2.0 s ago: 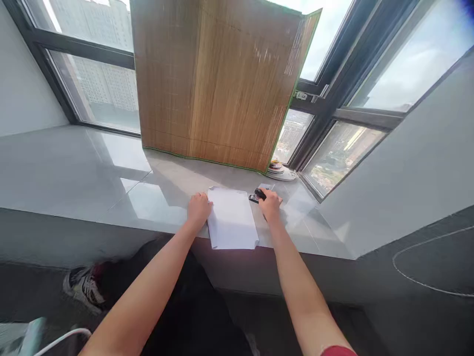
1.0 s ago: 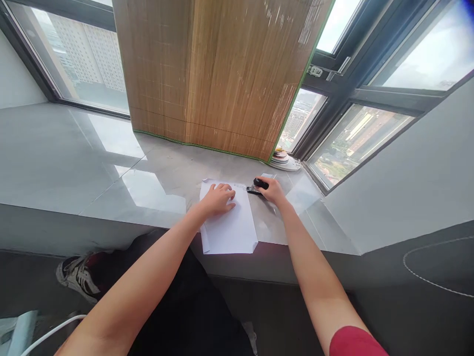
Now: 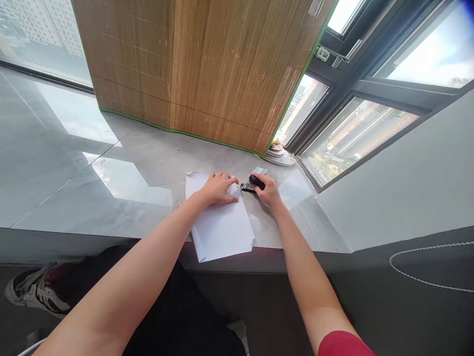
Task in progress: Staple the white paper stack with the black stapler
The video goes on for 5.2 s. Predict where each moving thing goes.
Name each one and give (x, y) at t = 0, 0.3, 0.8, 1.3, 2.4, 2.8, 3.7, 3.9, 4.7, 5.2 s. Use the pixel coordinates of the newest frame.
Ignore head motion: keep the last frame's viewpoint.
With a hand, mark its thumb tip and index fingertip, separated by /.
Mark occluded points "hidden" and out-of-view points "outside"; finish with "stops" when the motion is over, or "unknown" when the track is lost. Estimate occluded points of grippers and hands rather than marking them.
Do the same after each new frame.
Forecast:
white paper stack: (219, 218) (218, 212) (219, 219) (220, 220) (225, 221) (225, 221) (225, 221) (225, 221) (222, 216) (238, 216)
black stapler: (253, 184) (253, 185) (256, 184) (255, 184) (252, 184) (251, 184) (256, 182) (257, 182) (221, 195) (239, 198)
left hand: (238, 198)/(237, 185) (236, 186)/(232, 183) (237, 193)/(238, 187) (236, 200)/(247, 194) (240, 200)/(250, 193) (240, 200)/(250, 195) (239, 199)/(247, 191) (238, 199)/(243, 191) (211, 184)/(216, 181) (197, 174)/(202, 172)
right hand: (253, 184)/(250, 176) (253, 184)/(249, 176) (251, 184)/(248, 177) (249, 178)/(247, 177) (248, 177)/(245, 177) (246, 178)/(244, 177) (256, 177)/(254, 173) (253, 183)/(256, 176) (220, 197)/(218, 188) (241, 203)/(239, 193)

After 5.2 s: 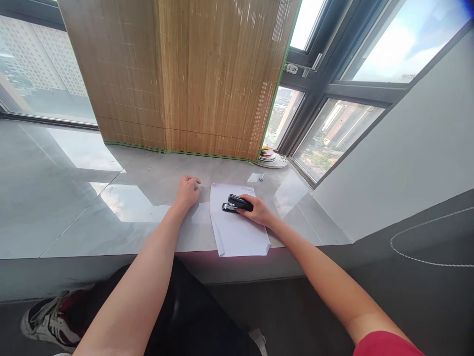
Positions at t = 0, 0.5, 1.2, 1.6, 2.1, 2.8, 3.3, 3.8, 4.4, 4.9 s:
white paper stack: (238, 222) (266, 217) (266, 217) (265, 217) (220, 218) (176, 222) stops
black stapler: (238, 205) (268, 204) (268, 204) (267, 205) (222, 203) (182, 204) stops
small strip of staples: (261, 179) (261, 179) (261, 179) hidden hidden hidden (175, 178) stops
left hand: (196, 188)/(201, 185) (196, 184)/(196, 184) (190, 179)/(191, 180) (194, 170)/(199, 180) (314, 281)/(293, 276) (295, 270)/(284, 265) (273, 242)/(267, 242) (296, 280)/(276, 278) (293, 314)/(279, 302) (280, 309)/(262, 296)
right hand: (239, 209)/(236, 200) (282, 188)/(278, 192) (275, 190)/(279, 194) (256, 186)/(256, 180) (209, 185)/(207, 178) (188, 176)/(182, 168) (177, 178)/(171, 175) (225, 179)/(233, 183) (231, 190)/(241, 194) (178, 209)/(177, 195)

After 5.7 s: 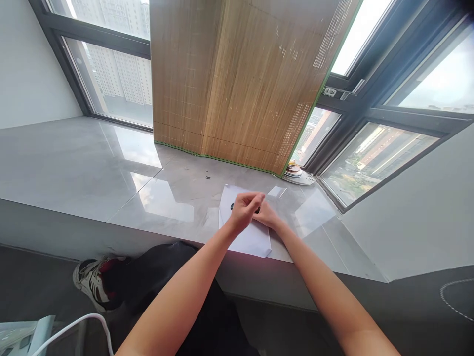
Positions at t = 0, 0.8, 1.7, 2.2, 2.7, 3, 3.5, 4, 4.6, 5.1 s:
black stapler: (244, 208) (246, 206) (247, 207) (247, 206) (247, 206) (247, 207) (247, 206) (252, 200) stops
left hand: (264, 192)/(251, 209) (227, 196)/(232, 198) (223, 196)/(224, 195) (222, 197)/(223, 197) (223, 197)/(224, 197) (222, 197)/(222, 197) (221, 195)/(220, 195) (220, 189)/(224, 188) (226, 193)/(227, 188) (230, 190)/(229, 187)
right hand: (246, 212)/(245, 205) (257, 205)/(251, 200) (264, 205)/(260, 204) (260, 205)/(269, 211) (264, 208)/(268, 213) (263, 208)/(271, 213) (248, 213)/(247, 203) (254, 205)/(252, 200) (256, 207)/(247, 204) (256, 208)/(249, 205)

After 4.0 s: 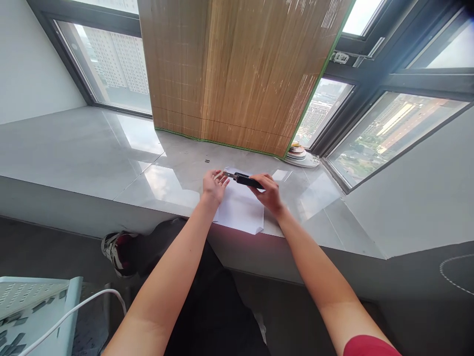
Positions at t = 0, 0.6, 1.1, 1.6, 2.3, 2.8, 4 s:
left hand: (216, 170)/(220, 170) (222, 174)/(223, 169) (226, 171)/(225, 168) (216, 165)/(215, 161) (256, 188)/(250, 175) (256, 184)/(249, 175) (206, 167)/(209, 167)
right hand: (249, 185)/(247, 180) (252, 187)/(242, 184) (251, 188)/(244, 185) (247, 187)/(249, 180) (251, 189)/(248, 181) (260, 182)/(261, 183) (284, 176)/(282, 175)

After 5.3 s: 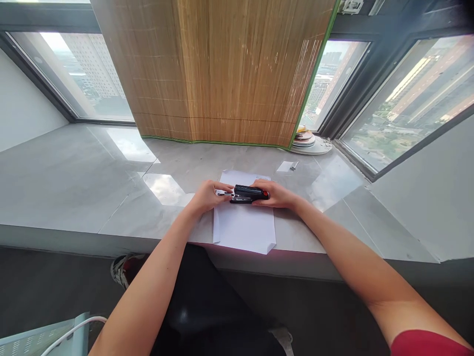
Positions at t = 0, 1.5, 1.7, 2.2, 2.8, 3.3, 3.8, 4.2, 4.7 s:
black stapler: (249, 195) (248, 198) (247, 199) (260, 179) (282, 170) (281, 177) stops
left hand: (233, 198)/(235, 194) (236, 205)/(232, 198) (240, 206)/(235, 200) (230, 181)/(228, 179) (242, 178)/(242, 175) (239, 178)/(242, 176) (262, 194)/(267, 185) (261, 194)/(268, 186) (264, 195)/(271, 188)
right hand: (253, 205)/(249, 195) (252, 204)/(254, 200) (252, 205)/(253, 200) (262, 182)/(262, 175) (284, 172)/(282, 164) (280, 177)/(276, 172) (274, 175)/(271, 170) (274, 176)/(271, 172) (271, 175)/(266, 170)

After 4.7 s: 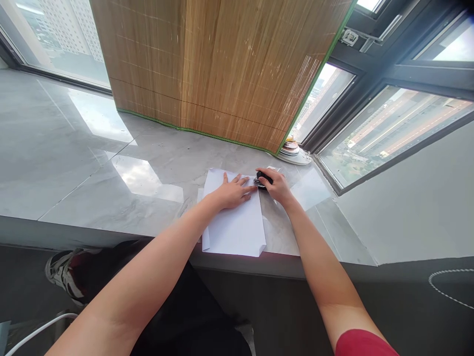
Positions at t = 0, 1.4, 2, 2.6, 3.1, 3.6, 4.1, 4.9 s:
white paper stack: (233, 214) (233, 214) (233, 214) (233, 214) (233, 214) (233, 214) (233, 214) (273, 214)
black stapler: (264, 180) (261, 181) (260, 180) (259, 181) (262, 180) (267, 178) (244, 178) (276, 191)
left hand: (250, 196)/(257, 190) (250, 196)/(256, 189) (249, 196)/(256, 189) (250, 197)/(256, 190) (249, 196)/(255, 189) (248, 196)/(252, 189) (207, 163)/(217, 164) (206, 164)/(214, 166)
right hand: (259, 177)/(254, 172) (257, 177)/(252, 172) (257, 178)/(251, 173) (256, 179)/(250, 175) (259, 176)/(254, 171) (265, 182)/(264, 174) (241, 179)/(245, 177) (268, 190)/(275, 193)

